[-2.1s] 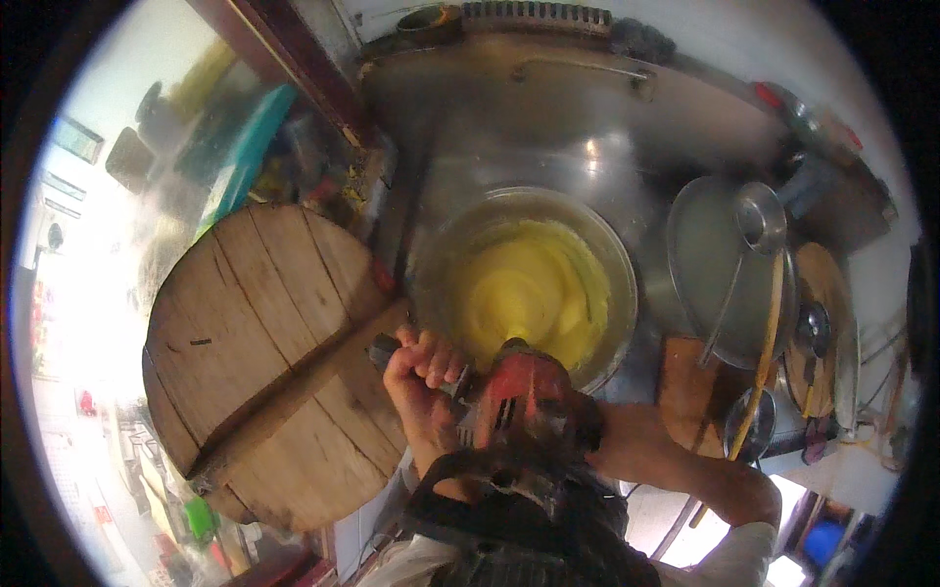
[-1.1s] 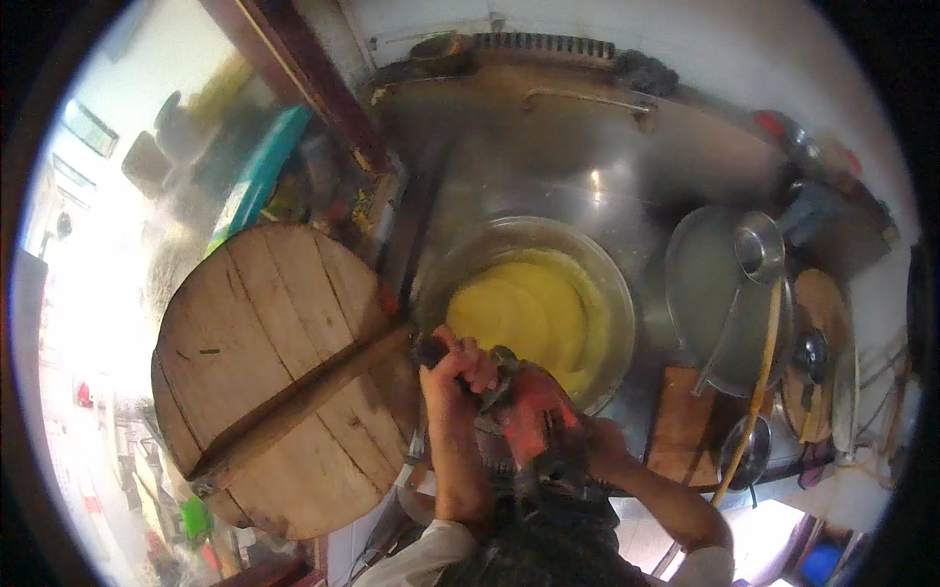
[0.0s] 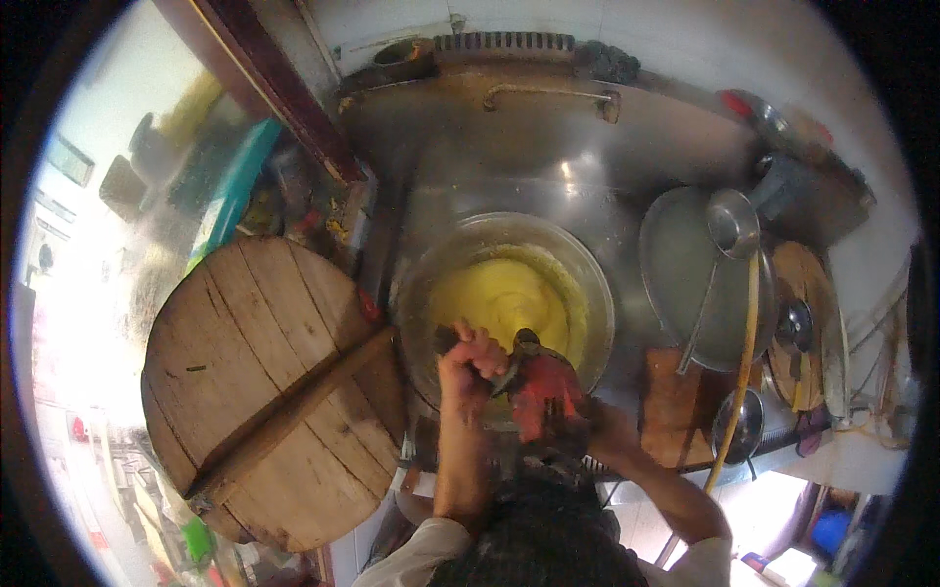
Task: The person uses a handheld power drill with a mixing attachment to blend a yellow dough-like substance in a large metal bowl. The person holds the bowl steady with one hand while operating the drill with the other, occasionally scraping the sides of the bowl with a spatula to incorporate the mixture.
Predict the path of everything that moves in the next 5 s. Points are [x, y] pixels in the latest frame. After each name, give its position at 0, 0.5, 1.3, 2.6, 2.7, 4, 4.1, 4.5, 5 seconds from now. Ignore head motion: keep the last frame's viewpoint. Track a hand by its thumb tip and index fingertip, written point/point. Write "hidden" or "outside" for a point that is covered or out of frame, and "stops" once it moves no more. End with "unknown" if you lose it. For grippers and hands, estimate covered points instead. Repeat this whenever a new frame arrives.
red power drill mixer: [546, 396] [525, 401] [505, 336] [532, 374] [535, 377] [512, 383] [502, 377] [499, 352] [622, 357]
left hand: [477, 347]/[465, 346] [455, 346]/[443, 343] [406, 308]/[406, 319] [452, 310]/[450, 315] [454, 314]/[451, 318] [463, 312]/[457, 308] [447, 308]/[442, 303] [487, 254]/[488, 258] [625, 288]/[613, 283]
right hand: [570, 427]/[578, 408] [550, 426]/[554, 411] [583, 373]/[588, 363] [579, 401]/[584, 388] [573, 404]/[579, 390] [530, 430]/[525, 414] [520, 425]/[517, 400] [519, 424]/[524, 426] [584, 432]/[576, 427]

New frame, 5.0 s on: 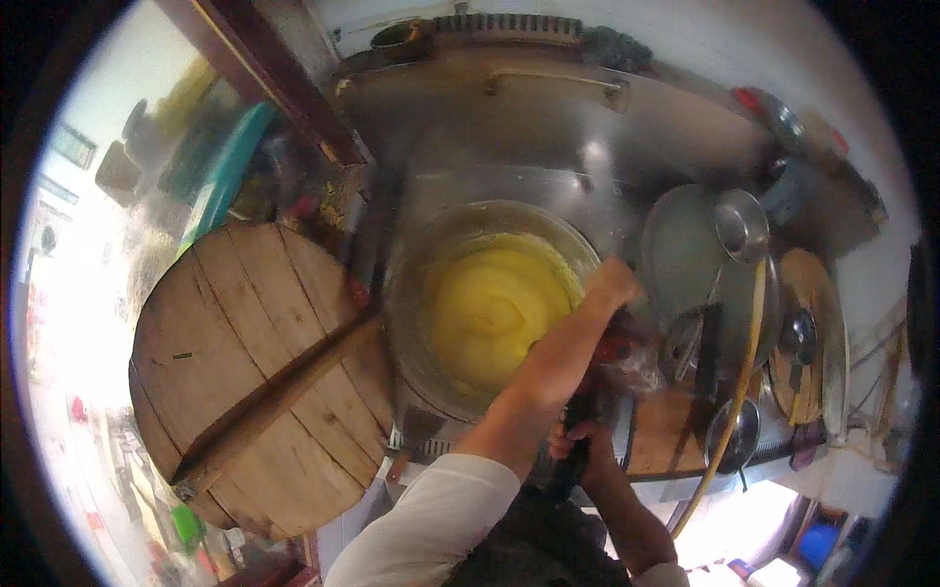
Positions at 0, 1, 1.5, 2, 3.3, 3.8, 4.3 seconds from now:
red power drill mixer: [624, 360] [560, 329] [627, 366] [495, 341] [520, 343] [514, 309] [627, 365]
left hand: [633, 290]/[621, 284] [574, 247]/[566, 248] [627, 305]/[620, 291] [467, 256]/[455, 244] [512, 254]/[492, 229] [512, 232]/[506, 232] [637, 305]/[621, 300]
right hand: [578, 434]/[571, 427] [533, 424]/[534, 425] [582, 431]/[575, 424] [515, 400]/[520, 387] [509, 409]/[512, 393] [509, 396]/[515, 401] [570, 436]/[566, 433]

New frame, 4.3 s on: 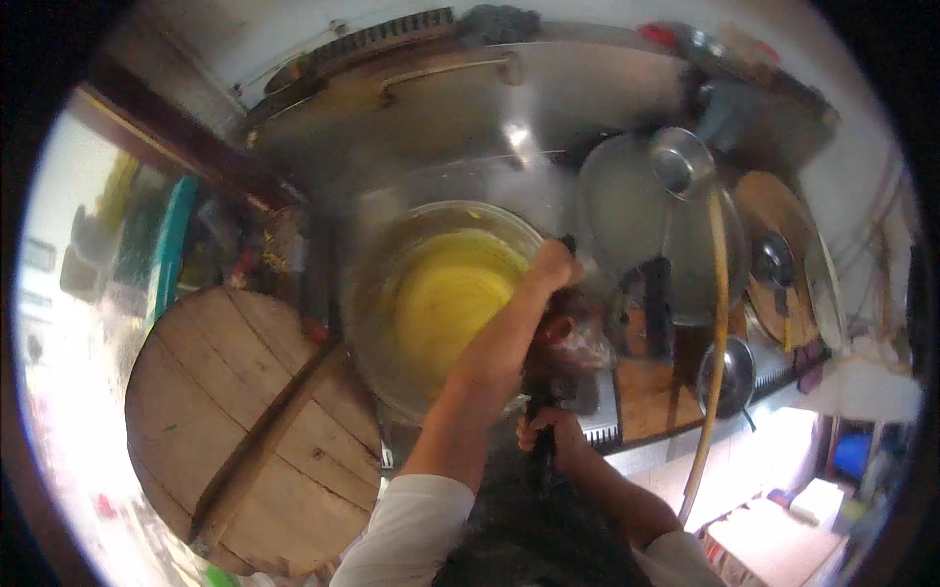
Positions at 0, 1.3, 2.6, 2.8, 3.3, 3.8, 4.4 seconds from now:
red power drill mixer: [576, 335] [551, 321] [525, 339] [564, 350] [460, 362] [463, 351] [539, 322]
left hand: [573, 269]/[556, 268] [551, 247]/[537, 245] [523, 253]/[513, 247] [560, 263]/[543, 262] [414, 274]/[393, 260] [440, 252]/[437, 245] [456, 294]/[445, 285]
right hand: [532, 424]/[528, 422] [521, 420]/[521, 421] [512, 440]/[513, 439] [529, 435]/[527, 435] [480, 418]/[470, 399] [482, 427]/[484, 419] [530, 407]/[519, 391]

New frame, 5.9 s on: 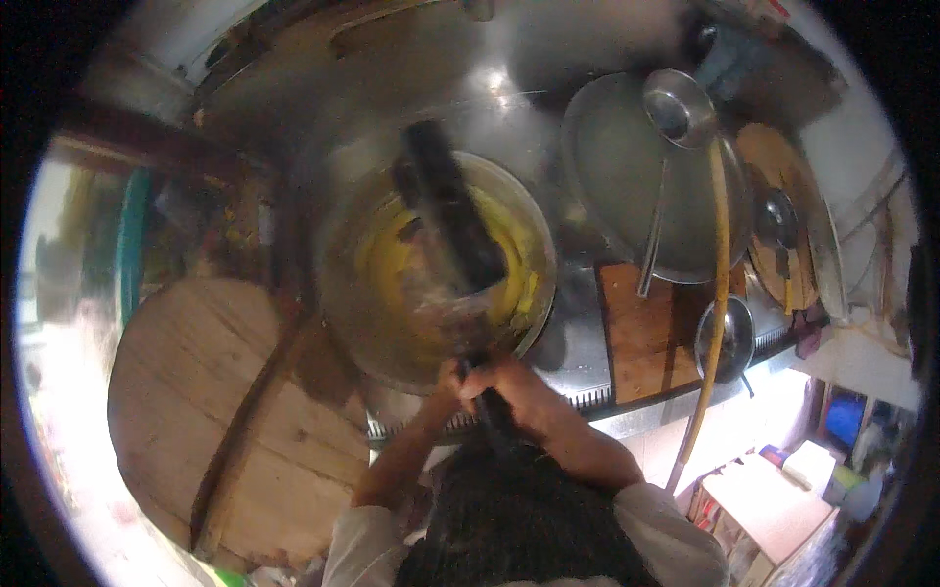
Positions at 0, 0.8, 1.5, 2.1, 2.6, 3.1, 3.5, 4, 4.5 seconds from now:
red power drill mixer: [445, 279] [489, 192] [567, 280] [514, 257] [536, 235] [565, 282] [472, 274] [460, 238] [495, 259]
small wooden-handled spatula: hidden hidden [493, 206] hidden hidden hidden hidden hidden [377, 421]
left hand: [477, 361]/[475, 354] [472, 352]/[475, 334] [469, 189]/[470, 191] [342, 304]/[337, 298] [373, 392]/[378, 379] [363, 432]/[362, 413] [377, 410]/[371, 390] [374, 434]/[358, 416] [389, 423]/[384, 416]
right hand: [466, 386]/[458, 373] [499, 290]/[486, 275] [570, 376]/[549, 360] [523, 360]/[500, 341] [531, 337]/[517, 303] [568, 387]/[548, 363] [503, 379]/[480, 357] [490, 345]/[472, 322] [525, 379]/[507, 346]

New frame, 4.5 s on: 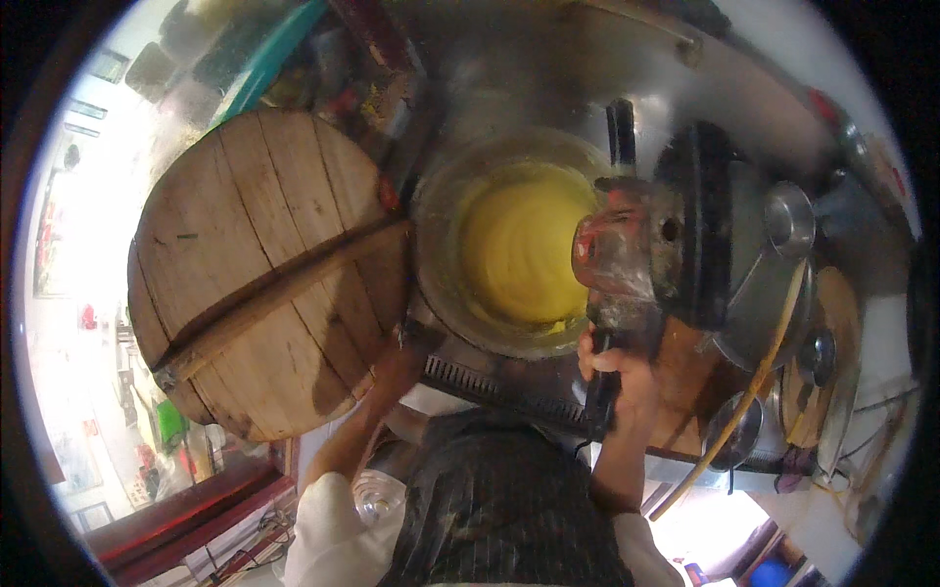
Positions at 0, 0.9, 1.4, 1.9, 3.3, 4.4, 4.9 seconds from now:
red power drill mixer: [624, 249] [518, 300] [532, 279] [542, 303] [479, 361] [535, 341] [499, 368]
left hand: [416, 354]/[414, 346] [452, 220]/[446, 212] [428, 227]/[435, 219] [440, 224]/[435, 224] [395, 268]/[386, 261] [475, 270]/[464, 260] [406, 281]/[397, 273]
right hand: [599, 362]/[594, 328] [541, 365]/[537, 340] [624, 332]/[632, 309] [582, 360]/[595, 339] [536, 431]/[537, 394] [549, 384]/[564, 360] [557, 426]/[565, 387]

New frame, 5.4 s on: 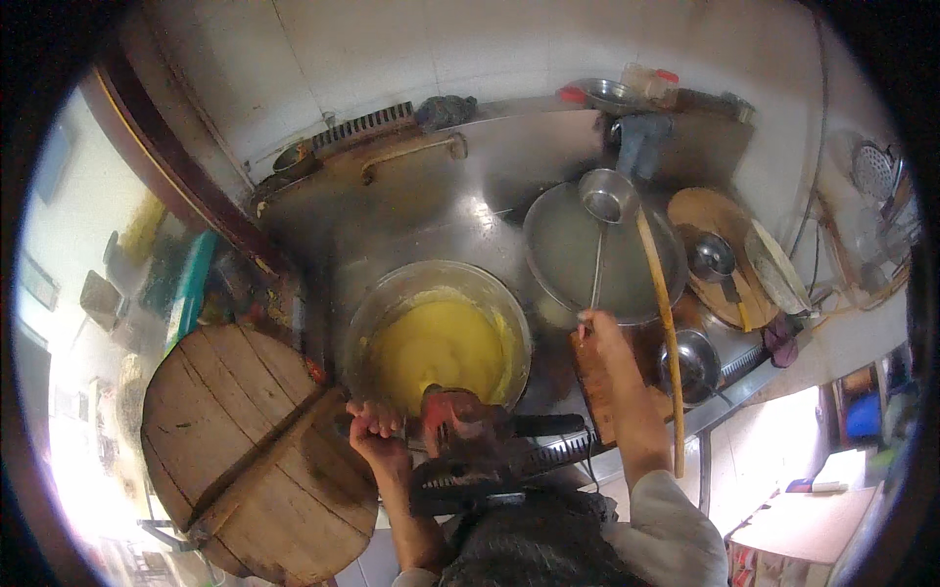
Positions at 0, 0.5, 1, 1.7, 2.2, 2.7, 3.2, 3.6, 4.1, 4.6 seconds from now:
red power drill mixer: [463, 429] [483, 459] [488, 462] [479, 470] [480, 467] [483, 462] stops
long-handled steel ladle: [605, 222] [628, 231] [595, 261] [492, 304] [493, 275] [588, 205] [585, 265] [562, 271] [490, 318] [476, 273]
left hand: [368, 414]/[360, 415] [396, 426]/[389, 421] [410, 429]/[401, 423] [417, 429]/[407, 417] [420, 424]/[411, 421] [418, 421]/[411, 406] [420, 416]/[412, 409] [429, 417]/[421, 410] stops
right hand: [582, 315]/[577, 315] [623, 323]/[627, 328] [614, 333]/[621, 338] [557, 391]/[567, 396] [560, 394]/[571, 388] [623, 336]/[634, 324] [598, 338]/[604, 344] [616, 368]/[621, 374] [548, 406]/[555, 406] [563, 405]/[573, 391]

